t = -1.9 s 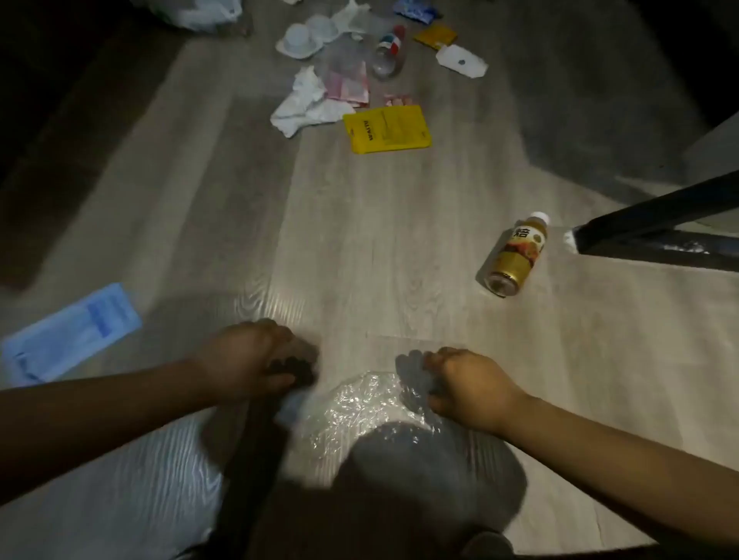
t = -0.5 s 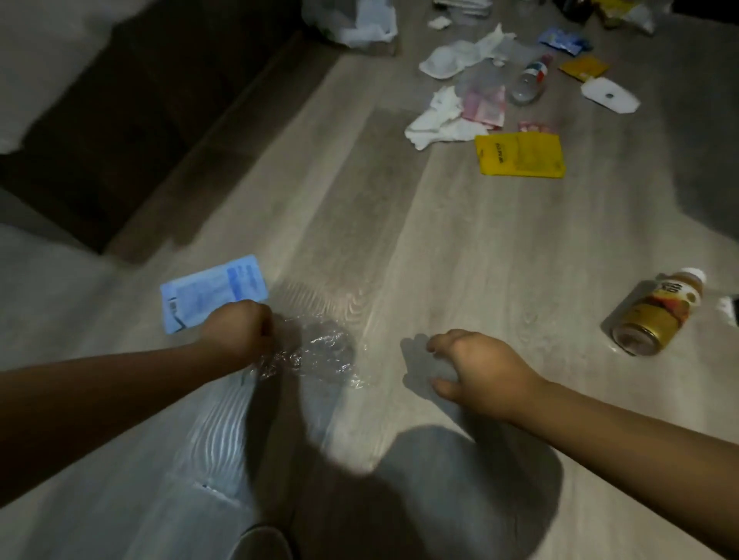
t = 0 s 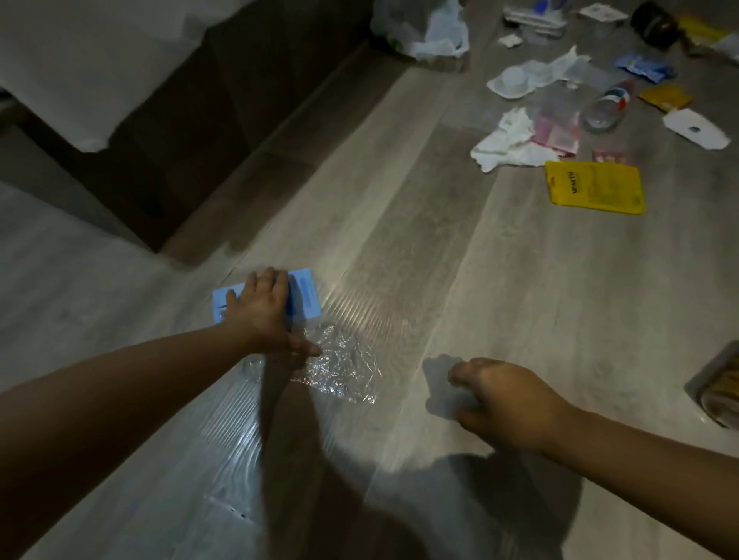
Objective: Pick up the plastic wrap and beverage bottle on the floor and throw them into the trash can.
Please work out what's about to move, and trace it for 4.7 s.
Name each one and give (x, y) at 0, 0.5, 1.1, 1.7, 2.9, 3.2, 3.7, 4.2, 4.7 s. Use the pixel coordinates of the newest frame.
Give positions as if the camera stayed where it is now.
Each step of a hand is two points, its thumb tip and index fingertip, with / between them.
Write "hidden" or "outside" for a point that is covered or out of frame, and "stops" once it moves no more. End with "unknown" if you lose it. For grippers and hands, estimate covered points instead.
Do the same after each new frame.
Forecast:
clear plastic wrap: (335, 363) (347, 390) (550, 407) (579, 390) hidden hidden hidden hidden hidden
light blue plastic packet: (271, 298) (330, 328) (490, 373) (514, 371) hidden hidden hidden hidden hidden
amber tea bottle with white cap: (724, 393) (724, 393) (724, 393) outside hidden hidden hidden hidden hidden
left hand: (316, 348)/(283, 268) (332, 347)/(327, 304) (517, 370)/(497, 359) (546, 361)/(531, 349) unknown
right hand: (448, 398)/(440, 364) (474, 403)/(477, 382) (687, 395)/(701, 372) (703, 396)/(738, 360) unknown

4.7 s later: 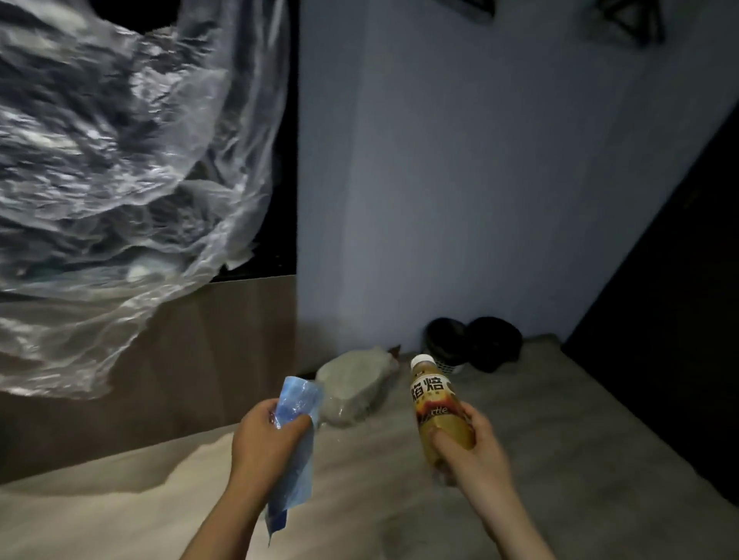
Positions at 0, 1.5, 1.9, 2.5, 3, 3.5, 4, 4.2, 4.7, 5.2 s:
clear plastic wrap: (327, 421) (505, 266) (500, 262) (478, 299) (465, 336) (459, 336) hidden hidden hidden hidden
light blue plastic packet: (294, 448) (487, 268) (486, 263) (466, 297) (455, 336) (456, 336) (465, 325) (465, 325) hidden hidden
amber tea bottle with white cap: (440, 416) (548, 276) (543, 267) (522, 291) (499, 322) (491, 328) (498, 304) (498, 304) hidden hidden
left hand: (300, 418)/(302, 423) (496, 263)/(488, 263) (489, 262)/(488, 255) (469, 292)/(463, 294) (455, 331)/(448, 333) (456, 331)/(446, 334) (471, 311)/(467, 312) (484, 296)/(479, 297) (505, 266)/(495, 266) (488, 292)/(472, 291)
right hand: (431, 435)/(449, 401) (546, 276)/(556, 274) (545, 268)/(550, 269) (525, 291)/(526, 296) (500, 322)/(504, 326) (493, 333)/(497, 334) (503, 313)/(503, 312) (511, 295)/(509, 295) (514, 258)/(505, 256) (494, 277)/(475, 274)

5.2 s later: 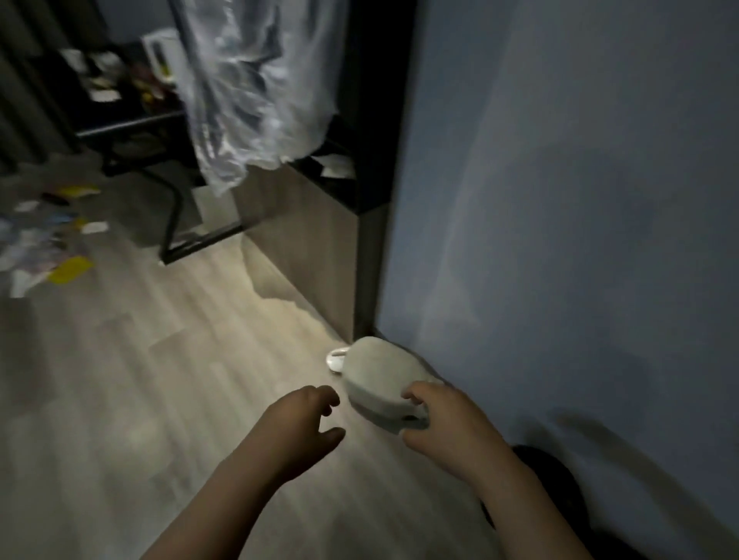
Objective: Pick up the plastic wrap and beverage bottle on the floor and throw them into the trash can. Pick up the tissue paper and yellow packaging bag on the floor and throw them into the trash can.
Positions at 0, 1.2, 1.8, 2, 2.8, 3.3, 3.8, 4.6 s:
left hand: (349, 424)/(346, 393) outside outside outside outside outside outside (20, 259)/(12, 256)
right hand: (397, 428)/(395, 387) (38, 203)/(25, 192) outside outside outside outside outside (35, 246)/(42, 246)

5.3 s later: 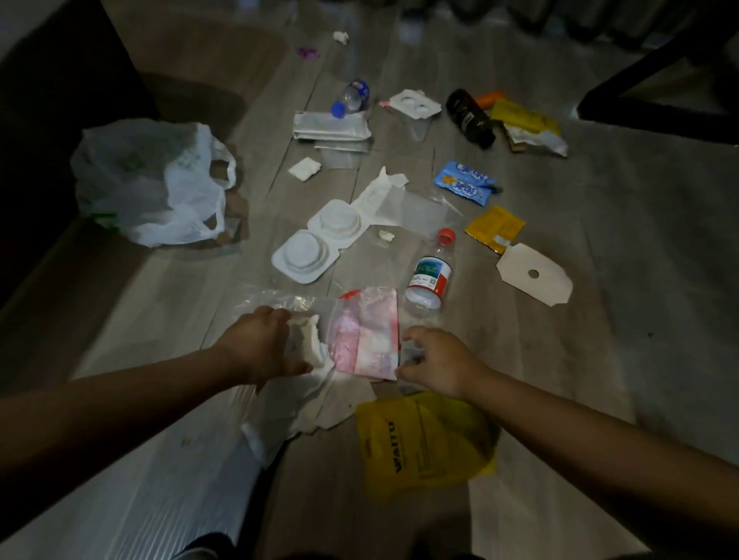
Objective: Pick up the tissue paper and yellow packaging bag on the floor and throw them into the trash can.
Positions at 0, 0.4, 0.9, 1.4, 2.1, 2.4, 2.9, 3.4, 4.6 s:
crumpled white tissue with clear plastic: (300, 393) (298, 389) (305, 396) (314, 395) (311, 399) (309, 399) (313, 369) (327, 258) hidden
yellow WAITU packaging bag: (425, 442) (425, 442) (425, 442) (425, 442) (407, 425) (409, 416) (428, 359) (457, 236) hidden
pink and white plastic packet: (365, 333) (366, 332) (399, 351) (408, 372) (393, 363) (406, 345) (444, 294) (485, 165) hidden
small pink wrapper: (446, 371) (446, 371) hidden hidden hidden hidden (426, 408) (454, 293) hidden
left hand: (313, 369)/(294, 315) (322, 371)/(303, 300) (325, 380)/(311, 309) (324, 380)/(317, 326) (317, 372)/(315, 341) (315, 371)/(312, 346) (315, 341)/(315, 315) (338, 225)/(337, 198) unknown
right hand: (393, 372)/(397, 337) (375, 355)/(391, 308) (427, 363)/(432, 320) (412, 446)/(423, 348) (402, 406)/(397, 377) (398, 404)/(411, 371) (427, 342)/(429, 320) (464, 217)/(469, 228) unknown

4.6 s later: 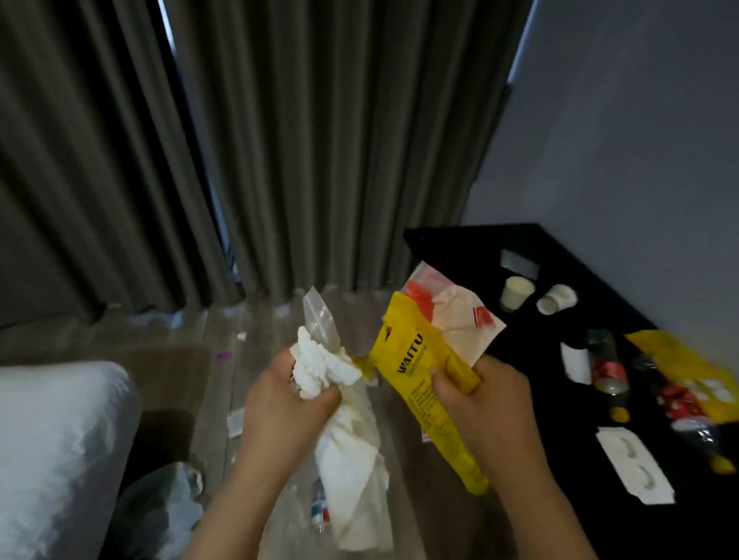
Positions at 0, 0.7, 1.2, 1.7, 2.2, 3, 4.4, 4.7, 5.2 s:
crumpled white tissue with clear plastic: (341, 427) outside hidden hidden hidden hidden hidden hidden hidden
left hand: (331, 392)/(331, 363) outside unknown

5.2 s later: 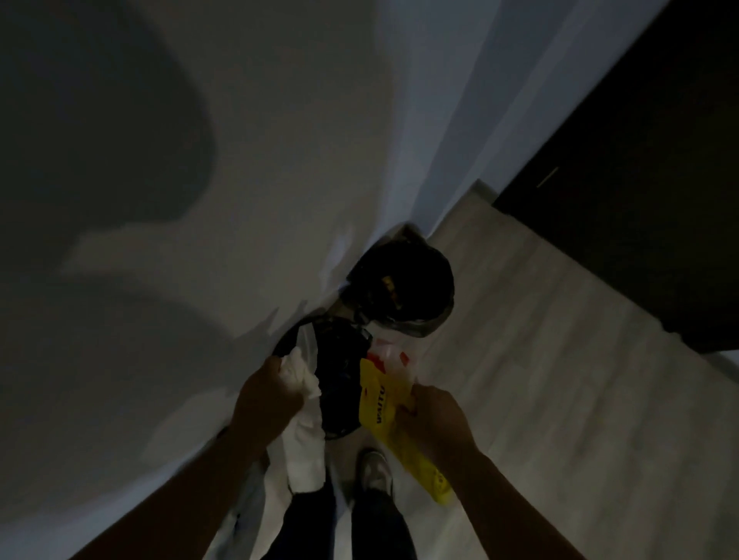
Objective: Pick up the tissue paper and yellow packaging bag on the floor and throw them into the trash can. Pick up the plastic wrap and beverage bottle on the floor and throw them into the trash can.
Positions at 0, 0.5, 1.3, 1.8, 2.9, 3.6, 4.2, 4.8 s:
crumpled white tissue with clear plastic: (303, 416) (333, 373) (304, 358) (304, 358) hidden hidden hidden hidden
yellow WAITU packaging bag: (397, 424) (395, 416) (304, 415) (320, 385) (320, 385) hidden hidden hidden
pink and white plastic packet: (393, 360) (385, 355) (336, 355) (336, 362) hidden hidden hidden hidden
left hand: (300, 390)/(292, 371) (335, 384)/(316, 352) (292, 407)/(289, 393) (301, 420)/(298, 405) unknown
right hand: (402, 404)/(412, 413) (393, 387)/(397, 392) (346, 392)/(349, 368) (358, 403)/(363, 384) unknown

